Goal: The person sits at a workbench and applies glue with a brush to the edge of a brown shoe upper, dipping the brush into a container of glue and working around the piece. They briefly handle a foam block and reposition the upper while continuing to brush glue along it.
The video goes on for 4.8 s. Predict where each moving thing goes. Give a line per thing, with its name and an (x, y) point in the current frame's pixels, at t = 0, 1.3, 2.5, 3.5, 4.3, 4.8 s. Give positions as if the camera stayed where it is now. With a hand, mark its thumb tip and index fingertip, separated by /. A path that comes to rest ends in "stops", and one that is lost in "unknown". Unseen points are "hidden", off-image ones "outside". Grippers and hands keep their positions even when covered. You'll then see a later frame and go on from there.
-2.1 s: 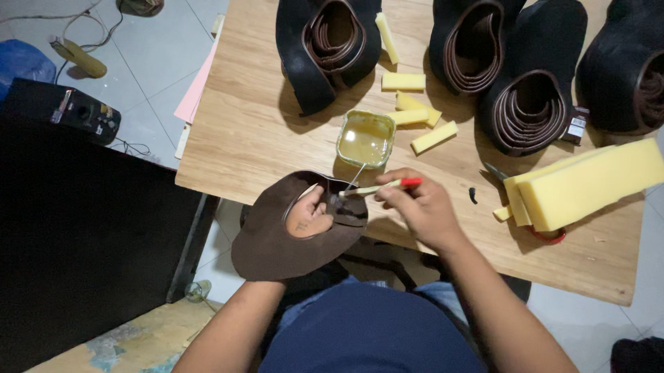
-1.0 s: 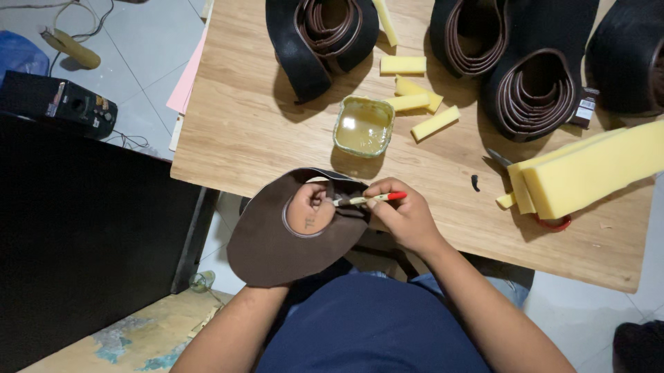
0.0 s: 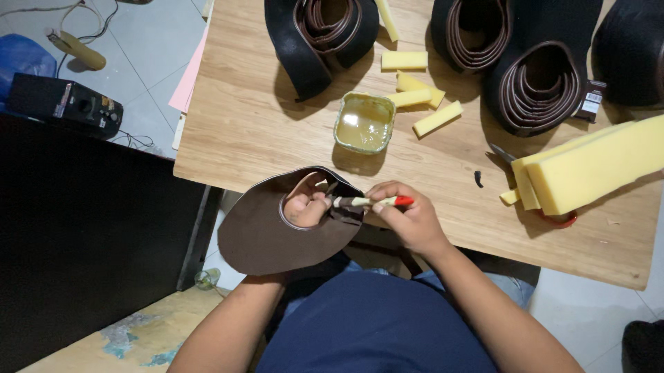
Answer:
red-tipped glue brush: (372, 202) (377, 202) (376, 211) (388, 215) (369, 201) (374, 195)
brown and black shoe upper: (278, 230) (285, 255) (290, 264) (286, 268) (292, 250) (282, 241)
left hand: (326, 198)/(329, 184) (325, 203)/(333, 196) (349, 231)/(355, 213) (331, 229)/(338, 213) (328, 209)/(335, 208) (329, 214)/(329, 218)
right hand: (381, 209)/(377, 203) (381, 205)/(378, 198) (374, 213)/(374, 213) (394, 208)/(391, 208) (367, 205)/(367, 196) (391, 192)/(384, 189)

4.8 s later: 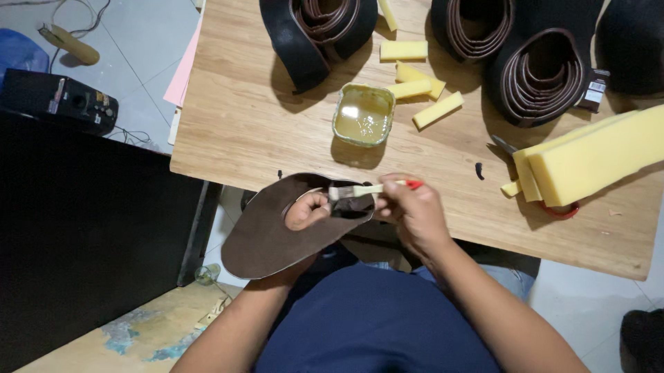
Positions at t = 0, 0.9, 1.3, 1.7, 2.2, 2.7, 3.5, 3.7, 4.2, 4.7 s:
red-tipped glue brush: (375, 189) (386, 204) (381, 114) (401, 143) (338, 186) (343, 192) (355, 209) (341, 193) (353, 205) (350, 206)
brown and black shoe upper: (282, 236) (287, 230) (265, 199) (267, 191) (272, 195) (275, 165) (282, 160) (275, 168) (289, 180) (288, 186)
left hand: (330, 208)/(330, 212) (334, 206)/(334, 208) (305, 178)/(306, 180) (307, 175)/(304, 180) (311, 175)/(308, 177) (312, 170)/(310, 176) (318, 168)/(312, 170) (311, 168)/(309, 166) (316, 171)/(312, 176) (316, 177)/(313, 177)
right hand: (392, 185)/(385, 182) (391, 210)/(389, 205) (374, 118)/(379, 109) (401, 147)/(396, 141) (336, 196)/(335, 188) (340, 200)/(341, 192) (351, 215)/(349, 203) (338, 204)/(335, 194) (352, 212)/(351, 203) (348, 214)/(346, 205)

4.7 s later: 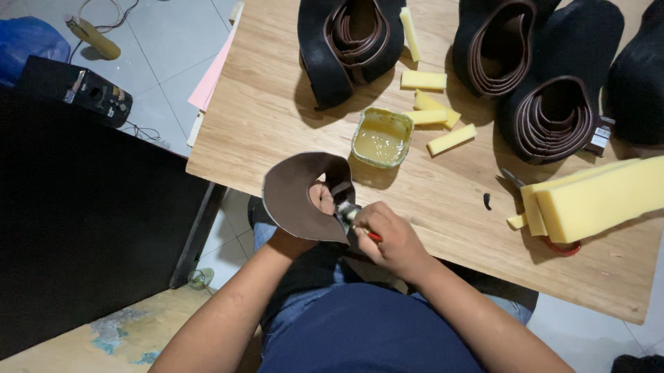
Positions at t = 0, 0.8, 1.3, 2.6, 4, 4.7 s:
red-tipped glue brush: (362, 225) (372, 226) (372, 219) (358, 205) (390, 257) (398, 229)
brown and black shoe upper: (301, 199) (283, 233) (280, 233) (304, 192) (273, 236) (278, 231)
left hand: (330, 193)/(326, 192) (328, 214)/(325, 194) (323, 208)/(329, 185) (334, 196)/(330, 198) (324, 221)/(327, 218) (323, 220)/(330, 217)
right hand: (359, 233)/(359, 224) (371, 233)/(367, 227) (367, 219)/(365, 221) (370, 234)/(359, 220) (390, 260)/(389, 257) (397, 234)/(396, 225)

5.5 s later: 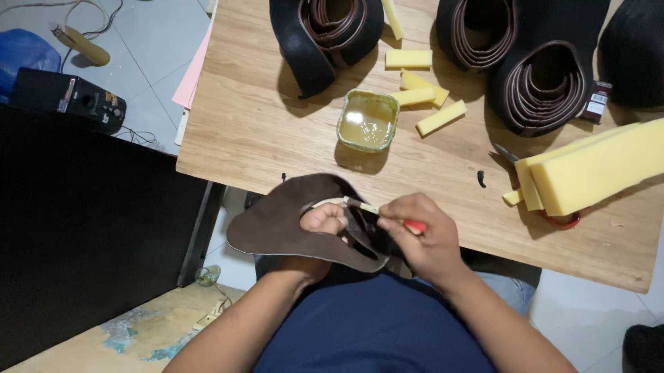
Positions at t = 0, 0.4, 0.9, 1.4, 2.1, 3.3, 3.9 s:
red-tipped glue brush: (384, 214) (390, 227) (421, 245) (444, 198) (452, 192) stops
brown and black shoe upper: (290, 224) (279, 230) (266, 236) (284, 205) (356, 195) outside outside
left hand: (343, 219)/(345, 219) (337, 214)/(339, 212) (326, 206)/(327, 203) (334, 216)/(339, 215) (380, 214)/(389, 221) (294, 123)/(291, 127) (307, 137)/(296, 137)
right hand: (387, 227)/(385, 217) (393, 241)/(394, 230) (427, 252)/(426, 245) (445, 179)/(471, 166) (426, 199)/(411, 173) (536, 41)/(529, 37) outside

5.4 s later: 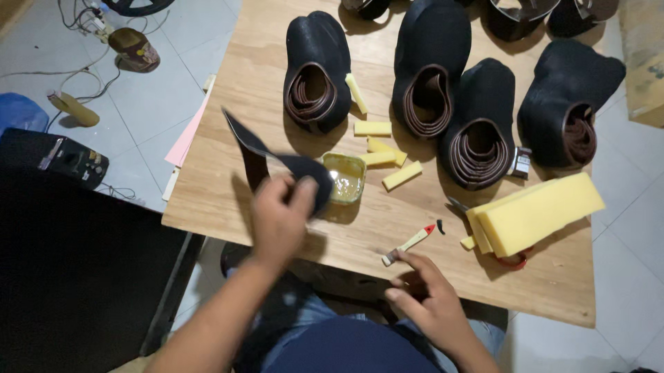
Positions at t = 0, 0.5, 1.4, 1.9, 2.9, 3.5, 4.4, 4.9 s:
red-tipped glue brush: (410, 243) (410, 243) (410, 243) (410, 243) (405, 245) (377, 179) (344, 233) (341, 245)
brown and black shoe upper: (282, 168) (324, 241) (310, 333) (293, 323) (273, 309) (261, 270) (261, 266) (266, 277)
left hand: (310, 184)/(299, 191) (313, 369)/(340, 363) (340, 308)/(343, 296) (362, 290)/(346, 267) (327, 263)/(335, 243) (313, 245)/(320, 228) (311, 248)/(318, 236) (315, 268)/(314, 253)
right hand: (392, 295)/(400, 255) (395, 286)/(399, 231) (365, 276)/(360, 272) (371, 274)/(363, 278) (397, 234)/(422, 230) (376, 185)/(380, 180) (346, 240)/(345, 234) (346, 249)/(347, 246)

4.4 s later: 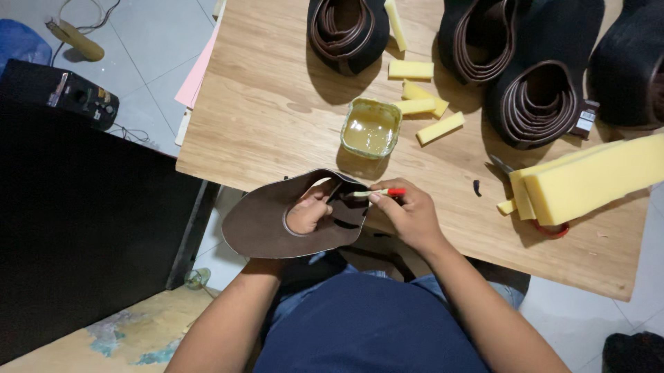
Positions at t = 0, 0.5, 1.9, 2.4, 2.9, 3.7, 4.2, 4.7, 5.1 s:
red-tipped glue brush: (376, 193) (372, 204) (384, 173) (359, 182) (352, 192) (363, 205) (378, 208) stops
brown and black shoe upper: (282, 220) (288, 232) (292, 195) (288, 197) (289, 199) (288, 217) (289, 227) (311, 264) (316, 268)
left hand: (337, 206)/(345, 193) (341, 227)/(340, 211) (330, 206)/(350, 179) (324, 208)/(342, 187) (328, 209)/(345, 191) (335, 206)/(343, 176) (340, 222)/(342, 191) (341, 226)/(360, 199) (345, 221)/(357, 198)
right hand: (375, 199)/(374, 193) (376, 209)/(376, 206) (388, 174)/(387, 167) (363, 195)/(362, 187) (355, 202)/(356, 191) (369, 214)/(367, 205) (378, 213)/(375, 207) (374, 212)/(376, 206) (373, 212)/(377, 208)

